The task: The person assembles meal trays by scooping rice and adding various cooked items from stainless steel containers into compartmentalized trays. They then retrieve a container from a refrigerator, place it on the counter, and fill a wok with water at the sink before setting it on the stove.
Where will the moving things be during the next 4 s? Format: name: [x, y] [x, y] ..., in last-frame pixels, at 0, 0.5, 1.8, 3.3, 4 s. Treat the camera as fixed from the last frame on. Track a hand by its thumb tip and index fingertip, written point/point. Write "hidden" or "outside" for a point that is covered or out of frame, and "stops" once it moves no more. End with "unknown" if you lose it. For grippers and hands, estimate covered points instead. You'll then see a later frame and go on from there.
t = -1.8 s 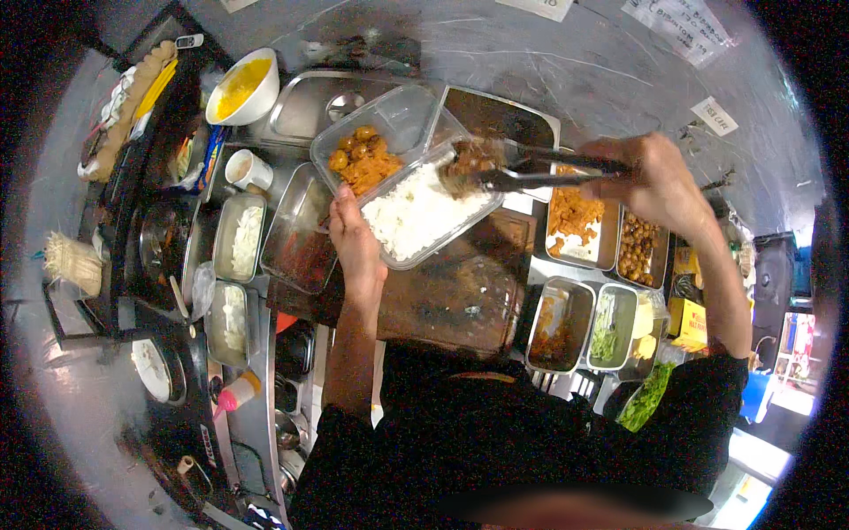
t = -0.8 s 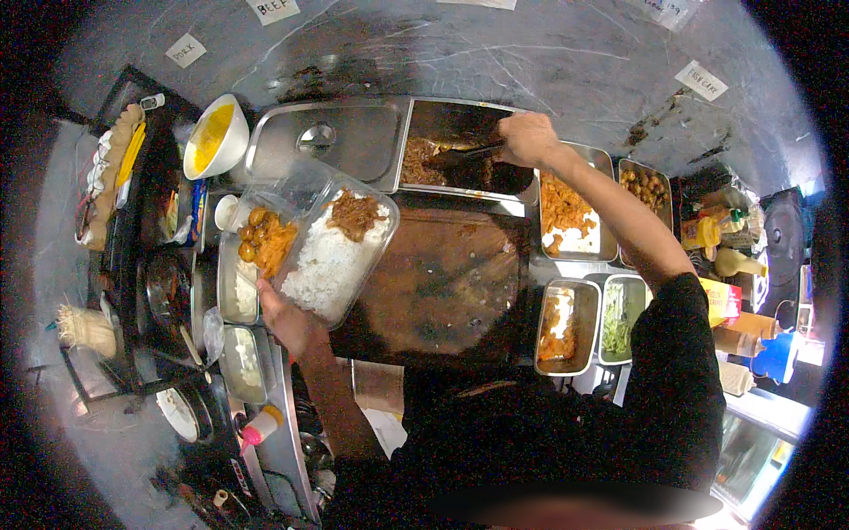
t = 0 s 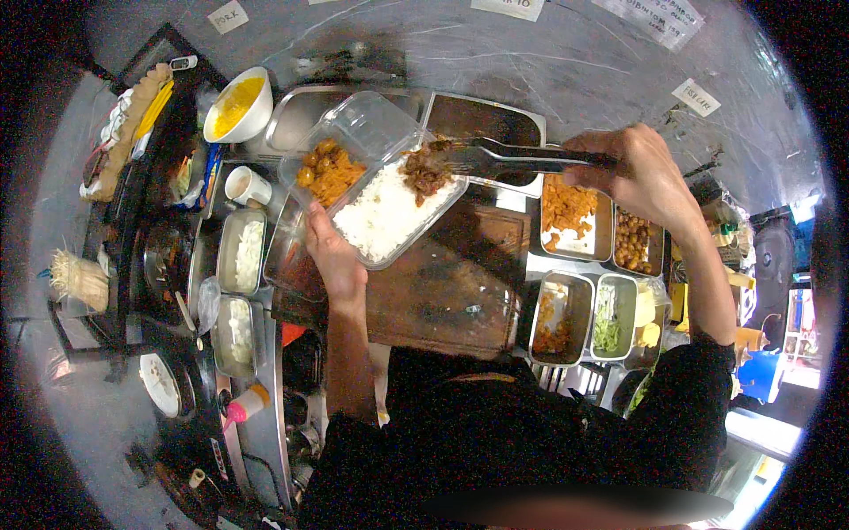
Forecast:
clear meal tray with rice, meat and sides: [374, 183] [398, 187] [331, 217] [360, 346] [315, 385]
metal tongs: [524, 159] [548, 190] [519, 140] [483, 352] [460, 350]
left hand: [313, 205]/[334, 190] [323, 195]/[341, 183] [269, 246]/[286, 229] [296, 352]/[317, 327] [272, 389]/[293, 365]
right hand: [577, 178]/[572, 151] [597, 221]/[602, 192] [542, 150]/[550, 137] [554, 341]/[543, 313] [497, 361]/[491, 317]

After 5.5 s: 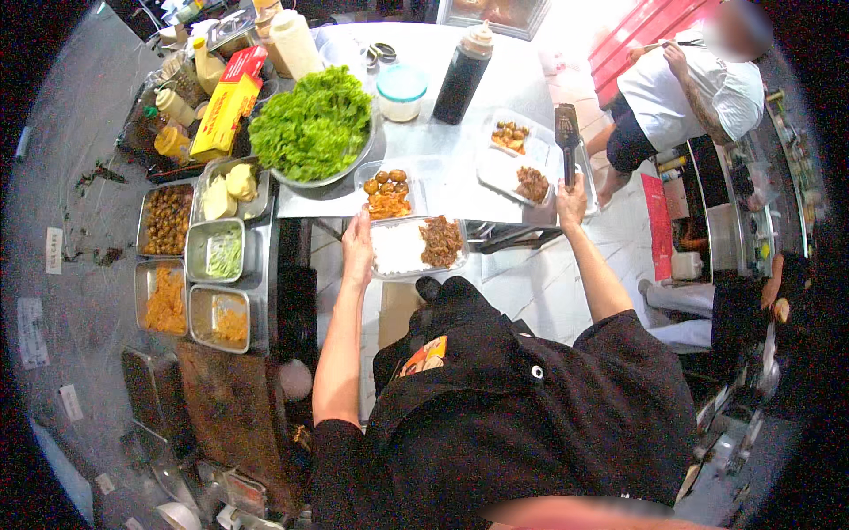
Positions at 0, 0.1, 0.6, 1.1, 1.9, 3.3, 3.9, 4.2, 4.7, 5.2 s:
clear meal tray with rice, meat and sides: [413, 219] [424, 198] [464, 162] [472, 165] stops
clear meal tray with rice, meat and sides: [517, 159] [514, 163] [524, 140] [526, 133] stops
metal tongs: [568, 143] [560, 134] [552, 87] [544, 86] [144, 405] [144, 405] [144, 405] [144, 405] [144, 370] [136, 369]
left hand: [363, 213]/[369, 207] [379, 189]/[382, 188] [424, 175]/[417, 168] [350, 288]/[342, 279] [310, 464]/[300, 460] [581, 290]/[576, 288] [358, 387]/[358, 380] [267, 432]/[266, 423] [239, 429]/[240, 423] [177, 400]/[176, 406]
right hand: [559, 179]/[568, 176] [554, 169]/[562, 165] [550, 127]/[557, 116] [524, 127]/[527, 114] [176, 398]/[172, 376] [591, 325]/[588, 319] [273, 372]/[281, 352] [132, 393]/[132, 376] [144, 365]/[145, 358] [155, 395]/[156, 391]

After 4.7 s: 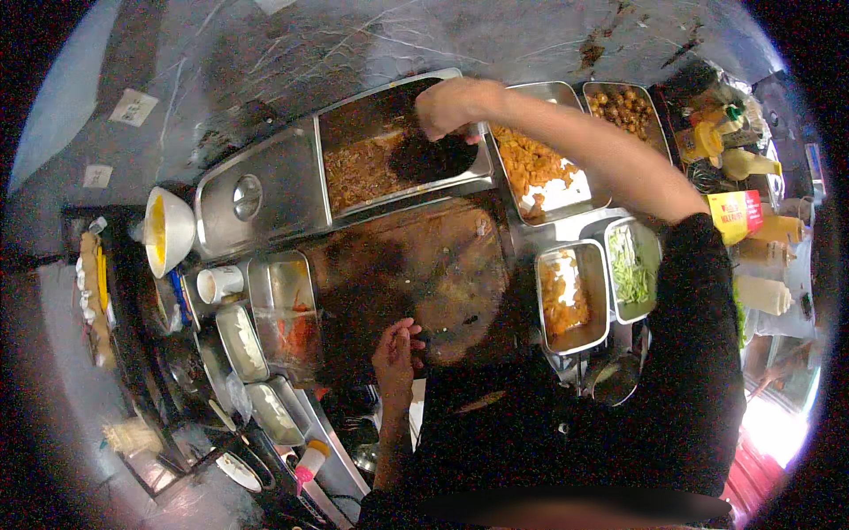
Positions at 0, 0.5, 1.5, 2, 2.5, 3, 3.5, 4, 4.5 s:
metal tongs: [414, 130] [424, 126] [454, 117] [441, 178] [424, 222] [437, 240] [435, 233] [438, 234] [464, 225]
left hand: [405, 331]/[409, 323] [410, 233]/[382, 210] [431, 273]/[422, 248] [495, 325]/[505, 312] [491, 335]/[495, 325] [491, 334]/[491, 337] [472, 311]/[474, 296] [475, 315]/[477, 311] [455, 406]/[485, 395]
right hand: [433, 138]/[440, 131] [381, 164]/[385, 161] [497, 129]/[521, 120] [474, 235]/[462, 251] [462, 299]/[447, 281] [478, 318]/[456, 312] [473, 314]/[456, 293] [474, 317]/[454, 298] [493, 309]/[471, 295]

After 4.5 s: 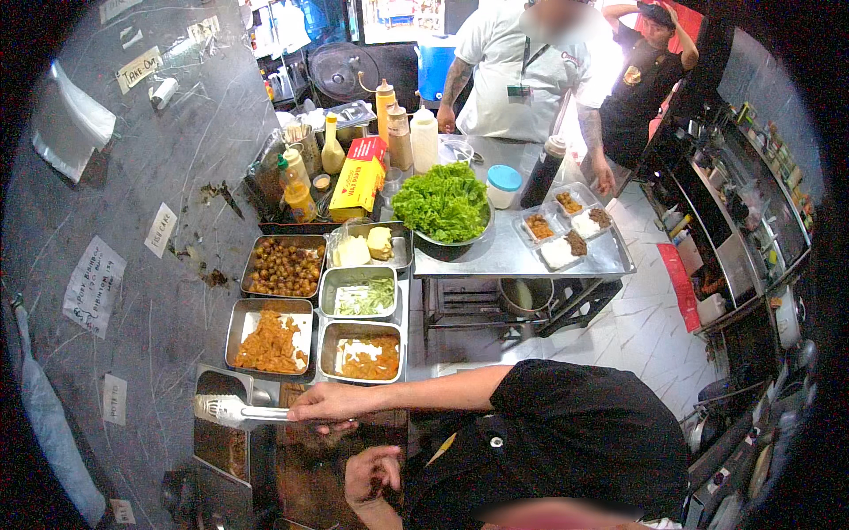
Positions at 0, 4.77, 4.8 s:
metal tongs: [245, 412] [480, 270] [474, 263]
left hand: [370, 465]/[394, 441] [640, 265]/[633, 245] [657, 276]/[651, 253]
right hand: [291, 418]/[296, 426] [503, 292]/[499, 308] [507, 283]/[502, 298]

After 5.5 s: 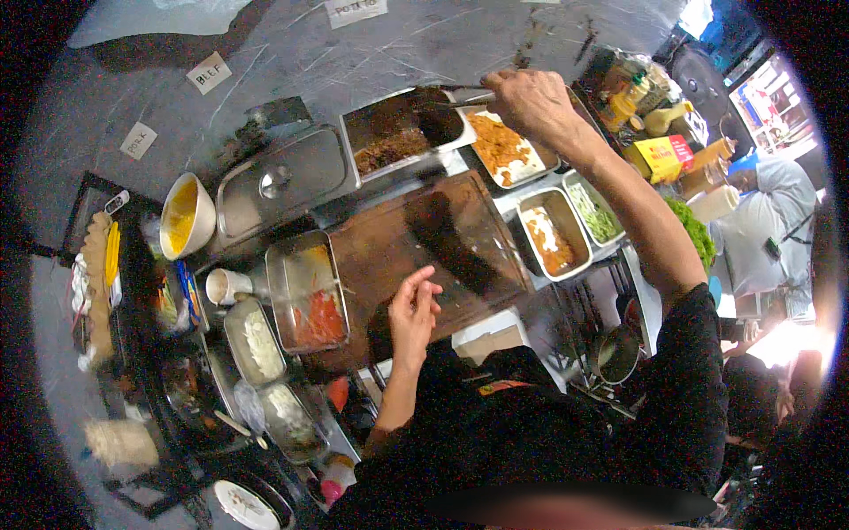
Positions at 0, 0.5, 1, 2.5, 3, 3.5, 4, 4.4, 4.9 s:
metal tongs: [460, 97] [448, 115] [467, 123] [501, 133] [523, 142] [526, 144] [524, 135] [512, 124] [464, 117]
steel pan of shredded meat: [402, 132] [402, 132] [402, 132] [399, 137] [406, 154] [409, 148] [404, 148] [401, 136] [402, 135]
left hand: [427, 281]/[431, 270] [415, 258]/[421, 251] [427, 249]/[433, 242] [306, 205]/[303, 205] [284, 206]/[291, 203] [282, 199]/[289, 195] [285, 199]/[292, 197] [316, 203]/[317, 199] [304, 218]/[293, 211]
right hand: [496, 100]/[494, 86] [486, 110]/[486, 106] [509, 156]/[509, 170] [447, 139]/[469, 142] [482, 153]/[488, 158] [493, 150]/[491, 154] [485, 144]/[486, 150] [468, 138]/[477, 140] [462, 155]/[481, 148]

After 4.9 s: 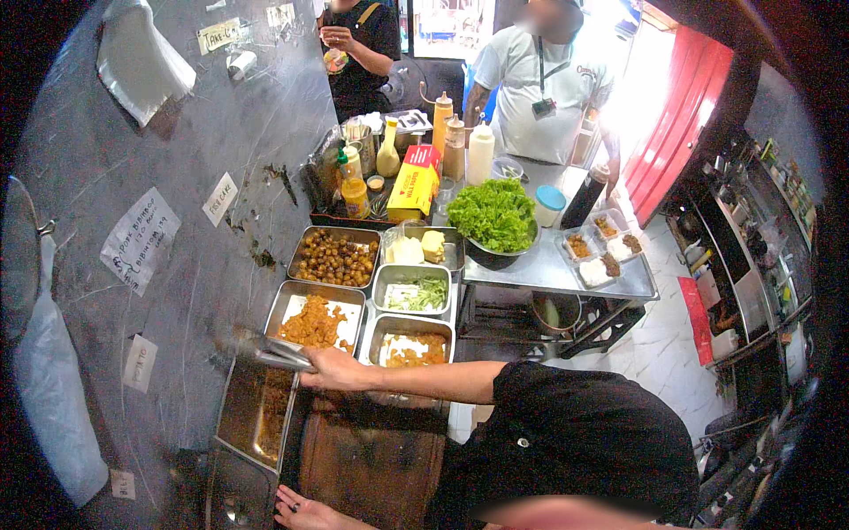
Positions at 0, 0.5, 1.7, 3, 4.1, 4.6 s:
left hand: [278, 511]/[267, 511] [288, 514]/[286, 515] [502, 360]/[486, 352] [711, 251]/[709, 250] [767, 188]/[759, 175] unknown
right hand: [303, 379]/[308, 356] [279, 387]/[281, 382] [552, 323]/[544, 295] [725, 262]/[724, 257] [764, 198]/[762, 192] unknown

